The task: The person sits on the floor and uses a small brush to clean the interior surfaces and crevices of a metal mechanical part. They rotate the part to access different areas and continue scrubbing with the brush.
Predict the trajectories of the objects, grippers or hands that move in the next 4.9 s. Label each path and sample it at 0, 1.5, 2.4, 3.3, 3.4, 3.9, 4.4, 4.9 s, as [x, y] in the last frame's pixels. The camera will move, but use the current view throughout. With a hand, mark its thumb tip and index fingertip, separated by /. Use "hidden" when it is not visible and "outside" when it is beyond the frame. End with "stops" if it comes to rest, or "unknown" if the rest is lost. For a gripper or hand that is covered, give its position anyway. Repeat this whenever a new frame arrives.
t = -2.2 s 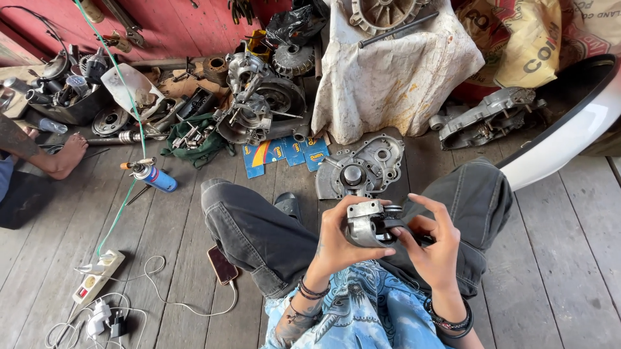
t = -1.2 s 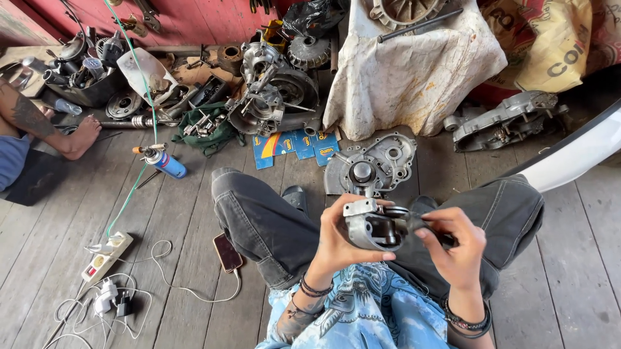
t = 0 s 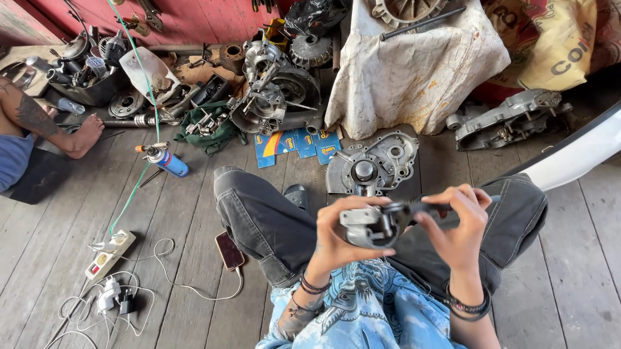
small gray metal housing: [371, 227] [375, 226] [377, 225] [381, 228] stops
small dark brush: [429, 208] [426, 207] [417, 213] [425, 205] [423, 193] [425, 210] [423, 204] [425, 199]
left hand: [396, 251]/[373, 212] [397, 241]/[386, 216] [401, 236]/[385, 221] [396, 234]/[390, 226] [397, 232]/[390, 223] [399, 233]/[393, 224] [394, 237]/[388, 220] [393, 239]/[388, 223]
right hand: [410, 214]/[425, 205] [410, 219]/[424, 204] [400, 223]/[413, 207] [410, 207]/[419, 201] [413, 194]/[421, 194] [408, 212]/[418, 206] [416, 211]/[420, 207] [417, 204]/[421, 200]

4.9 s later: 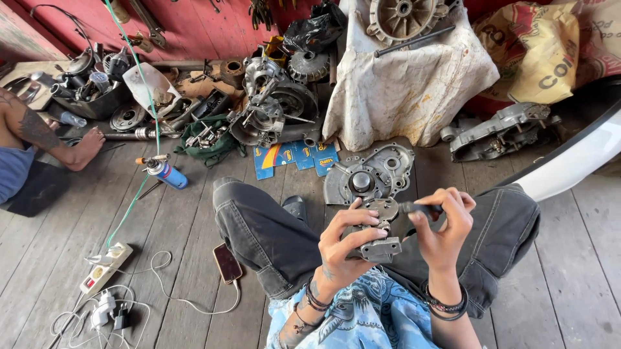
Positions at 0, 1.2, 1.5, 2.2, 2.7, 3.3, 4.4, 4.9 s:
small dark brush: [419, 208] [419, 227] [420, 225] [421, 218] [421, 219] [419, 223] [424, 220] [425, 218]
left hand: [388, 248]/[384, 232] [396, 255]/[385, 237] stops
right hand: [411, 213]/[416, 210] [410, 237]/[417, 224] [409, 231]/[414, 222] [414, 224]/[418, 218] [410, 228]/[414, 217] [413, 233]/[416, 221] [412, 229]/[416, 218] [417, 225]/[420, 218]

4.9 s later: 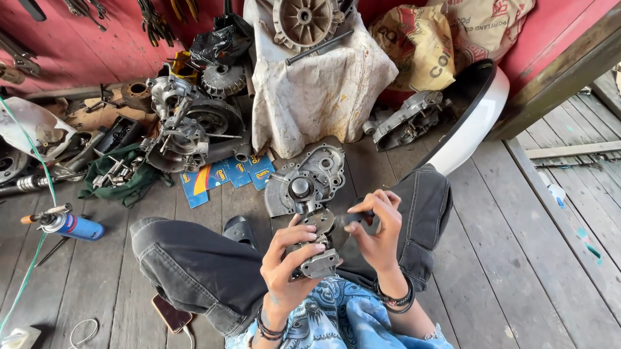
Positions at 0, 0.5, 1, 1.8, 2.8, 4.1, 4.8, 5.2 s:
small gray metal housing: [316, 249] [317, 249] [317, 248] [316, 248] [314, 253] [312, 251] [302, 246] [313, 248]
small dark brush: [354, 218] [353, 226] [352, 217] [352, 225] [352, 221] [361, 225] [348, 234] [348, 232]
left hand: [336, 262]/[321, 246] [339, 264]/[323, 245] [339, 263]/[323, 244] [338, 265]/[322, 246] [335, 265]/[319, 245] [339, 275]/[308, 228] [333, 266]/[298, 230] [340, 264]/[312, 229]
right hand: [348, 228]/[351, 218] [347, 236]/[350, 224] [347, 224]/[352, 215] [345, 235]/[349, 224] [348, 225]/[352, 219] [357, 231]/[361, 220] [335, 247]/[353, 230] [327, 250]/[341, 234]

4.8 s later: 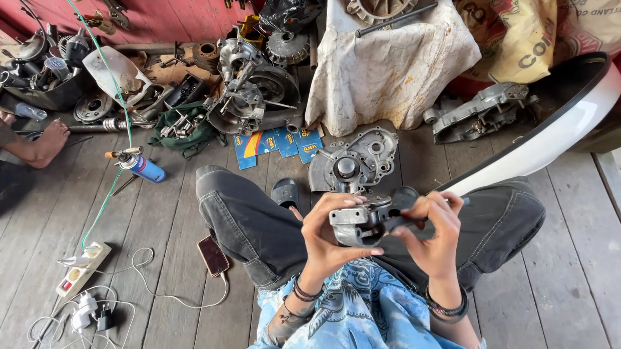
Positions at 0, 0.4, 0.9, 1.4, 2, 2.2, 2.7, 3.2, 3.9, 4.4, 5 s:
small gray metal housing: [355, 224] [366, 228] [364, 229] [365, 230] [377, 234] [382, 237] [381, 235] [370, 215] [367, 189] [367, 194] [362, 194]
small dark brush: [402, 222] [403, 220] [400, 223] [401, 221] [421, 220] [425, 220] [423, 224] [409, 226] [368, 220] stops
left hand: [383, 250]/[354, 208] [391, 250]/[369, 210] [387, 260]/[367, 210] [387, 255]/[367, 209] [389, 254]/[380, 213] [394, 259]/[387, 217] [393, 259]/[384, 214] [382, 255]/[362, 183] [342, 176]/[368, 159] [345, 181]/[370, 167] [342, 182]/[363, 168]
right hand: [387, 232]/[408, 220] [378, 234]/[393, 220] [383, 241]/[399, 228] [387, 236]/[402, 227] [393, 234]/[408, 234] [398, 225]/[406, 226] [392, 235]/[411, 237] [406, 231]/[414, 224] [380, 239]/[377, 228] [378, 229]/[374, 219] [379, 243]/[377, 232]

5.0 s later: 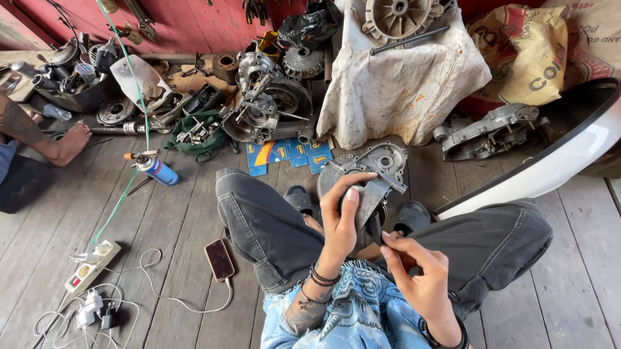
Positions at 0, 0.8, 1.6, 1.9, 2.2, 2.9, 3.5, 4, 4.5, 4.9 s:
small dark brush: [377, 231] [384, 227] [378, 236] [376, 236] [381, 234] [371, 236] [388, 238] [393, 232] [387, 232] [390, 226]
left hand: [353, 188]/[373, 177] [348, 197]/[367, 176] [342, 195]/[364, 179] [337, 197]/[363, 181] [337, 190]/[365, 179] [337, 180]/[365, 169] [370, 191]/[367, 168] [384, 205]/[357, 166] [373, 200]/[351, 165] [380, 203]/[358, 168]
right hand: [385, 251]/[384, 241] [391, 246]/[392, 238] [386, 252]/[384, 245] [385, 253]/[385, 246] [390, 252]/[392, 244] [379, 251]/[376, 248] [393, 251]/[393, 240] [392, 231]/[390, 227] [390, 241]/[388, 233] [391, 234]/[390, 230]

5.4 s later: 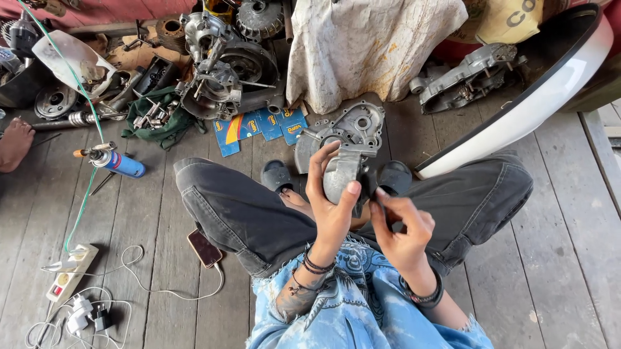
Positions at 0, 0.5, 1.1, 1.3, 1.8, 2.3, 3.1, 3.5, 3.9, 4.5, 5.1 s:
small gray metal housing: [347, 174] [361, 180] [354, 180] [356, 180] [353, 180] [355, 185] [341, 183] [342, 185] stops
small dark brush: [375, 192] [381, 187] [379, 182] [381, 181] [377, 183] [372, 193] [351, 216] [354, 208] [359, 203] stops
left hand: [358, 181]/[336, 141] [352, 186]/[355, 145] [347, 181]/[347, 144] [350, 180]/[350, 145] [352, 181]/[348, 146] [347, 176]/[352, 149] [323, 169]/[337, 144] [324, 173]/[338, 146] stops
right hand: [378, 201]/[376, 194] [386, 197]/[387, 190] [384, 195]/[381, 189] [389, 188]/[389, 177] [384, 190]/[385, 180] [375, 209]/[376, 203] [361, 231]/[362, 226] [363, 221]/[365, 219] [368, 220]/[370, 213] stops

